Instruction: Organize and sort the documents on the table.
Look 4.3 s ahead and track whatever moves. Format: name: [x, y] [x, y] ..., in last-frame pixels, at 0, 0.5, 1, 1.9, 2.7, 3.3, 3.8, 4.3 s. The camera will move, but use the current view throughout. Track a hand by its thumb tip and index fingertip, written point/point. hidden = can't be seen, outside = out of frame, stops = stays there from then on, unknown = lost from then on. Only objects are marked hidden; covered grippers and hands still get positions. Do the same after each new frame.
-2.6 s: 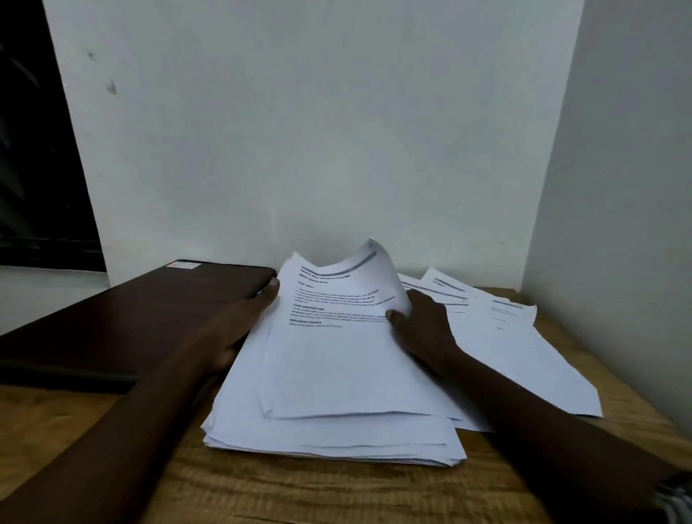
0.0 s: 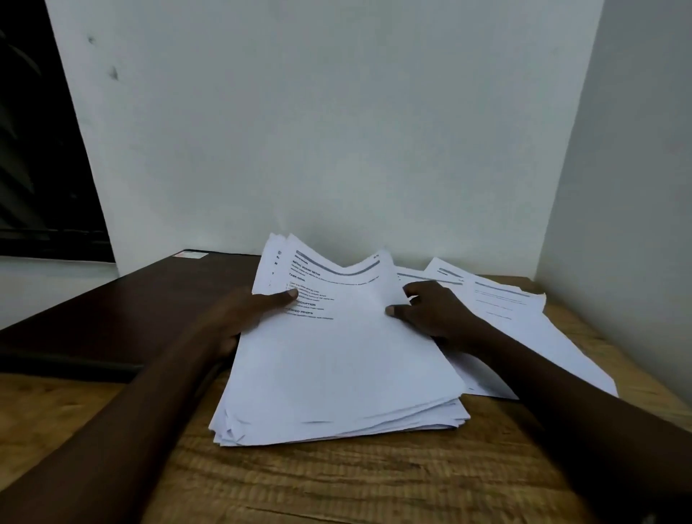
stack of printed papers: [330, 351] [317, 345] [330, 327] [325, 340] [337, 350] [329, 331] [332, 330] [338, 344]
text sheet with short task list: [341, 340] [317, 340] [330, 325] [325, 334] [335, 339] [324, 309] [332, 324] [314, 334]
text sheet with gray header: [416, 279] [423, 319] [440, 324] hidden hidden hidden hidden hidden
drip coffee task sheet: hidden hidden hidden [482, 334] [464, 343] [453, 349] [471, 219] [391, 274]
left hand: [301, 298]/[310, 294] [281, 306]/[278, 300] [286, 293]/[289, 287] [288, 297]/[290, 293] [300, 293]/[303, 290] [280, 282]/[287, 263] [287, 292]/[294, 270] [291, 280]/[301, 278]
right hand: [385, 307]/[390, 305] [435, 282]/[473, 276] [418, 302]/[427, 282] [485, 304]/[535, 294] [434, 315]/[441, 288] [425, 301]/[409, 277] [524, 191]/[528, 205] [422, 270]/[426, 276]

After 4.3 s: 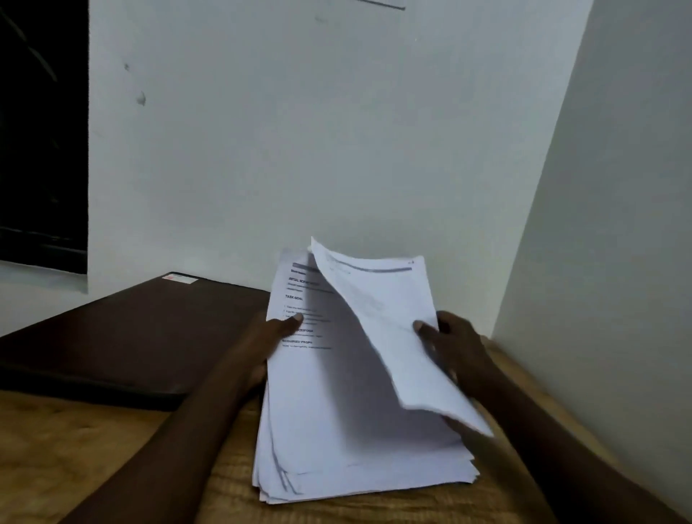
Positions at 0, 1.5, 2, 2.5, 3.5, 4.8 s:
stack of printed papers: [341, 384] [379, 243] [381, 291] [380, 267] [370, 283] [348, 369]
drip coffee task sheet: [389, 324] [379, 261] [380, 298] [381, 274] [371, 288] [348, 364]
left hand: [304, 320]/[311, 319] [339, 209]/[333, 191] [347, 236]/[341, 213] [354, 277]/[340, 257] [334, 295]/[334, 278] [312, 327]/[315, 318]
right hand: [416, 324]/[419, 329] [423, 274]/[421, 251] [430, 262]/[428, 239] [410, 297]/[411, 282] [396, 321]/[397, 309] [401, 330]/[403, 323]

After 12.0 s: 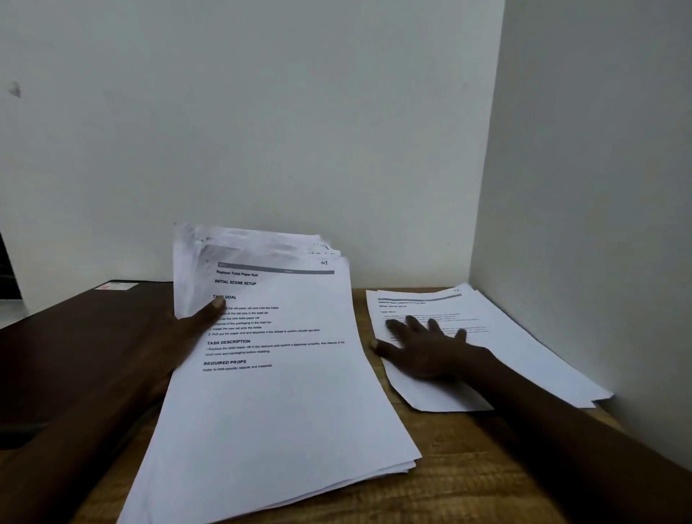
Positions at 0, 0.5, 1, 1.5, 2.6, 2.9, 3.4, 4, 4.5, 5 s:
stack of printed papers: [276, 373] [273, 370] [273, 374] [271, 371] [265, 366] [267, 366] [162, 318] [241, 341] [205, 343] [135, 272]
toilet paper task sheet: [279, 378] [278, 375] [296, 368] [451, 328] [491, 351] stops
sheet with photos and QR code: hidden hidden hidden [271, 382] [262, 379] [260, 376] [142, 313] [222, 321] [278, 280] [329, 324]
photo wall task sheet: hidden hidden hidden hidden hidden hidden hidden hidden [187, 358] [144, 286]
left hand: [215, 303]/[213, 303] [215, 297]/[217, 296] [212, 287]/[219, 283] [208, 290]/[208, 296] [219, 286]/[226, 290] [207, 281]/[229, 282] [91, 289]/[96, 274] [172, 290]/[180, 285] [171, 274]/[178, 283] [65, 267]/[72, 288]
right hand: [371, 341]/[390, 321] [346, 312]/[354, 310] [358, 324]/[357, 306] [502, 296]/[494, 285] [347, 293]/[354, 288] [328, 305]/[326, 284] [230, 312]/[243, 297] [295, 293]/[303, 286] [347, 278]/[347, 279] [390, 311]/[392, 313]

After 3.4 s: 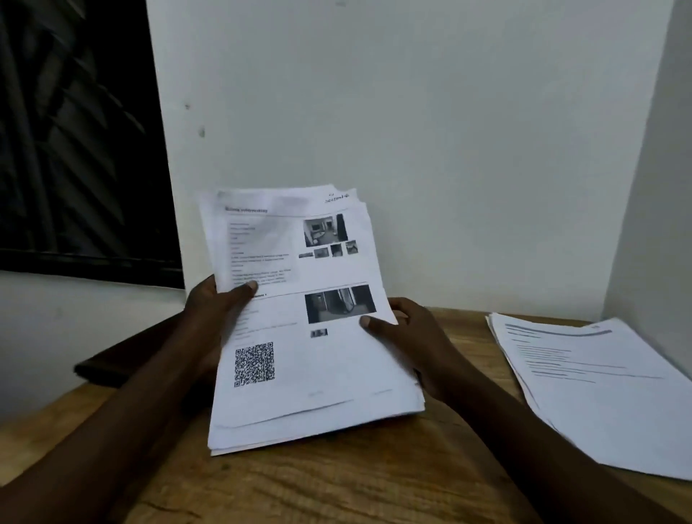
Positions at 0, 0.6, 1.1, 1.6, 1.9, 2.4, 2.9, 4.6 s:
stack of printed papers: [305, 319] [364, 348] [335, 345] [279, 276] [319, 302] [371, 332] [375, 339] [375, 348]
sheet with photos and QR code: [308, 313] [367, 328] [412, 296] [458, 345] [443, 388] [510, 409] stops
photo wall task sheet: hidden hidden [334, 356] [299, 290] [329, 311] [380, 339] [385, 340] [655, 408]
left hand: [257, 288]/[259, 276] [311, 295]/[315, 291] [316, 282]/[316, 290] [239, 269]/[233, 285] [278, 280]/[277, 287] [322, 293]/[325, 295] [328, 287]/[333, 289] [331, 290]/[327, 301]
right hand: [361, 321]/[370, 307] [417, 309]/[424, 304] [467, 299]/[465, 301] [513, 339]/[516, 341] [494, 360]/[492, 358] [435, 288]/[451, 298] [440, 307]/[453, 296] [494, 316]/[499, 324]

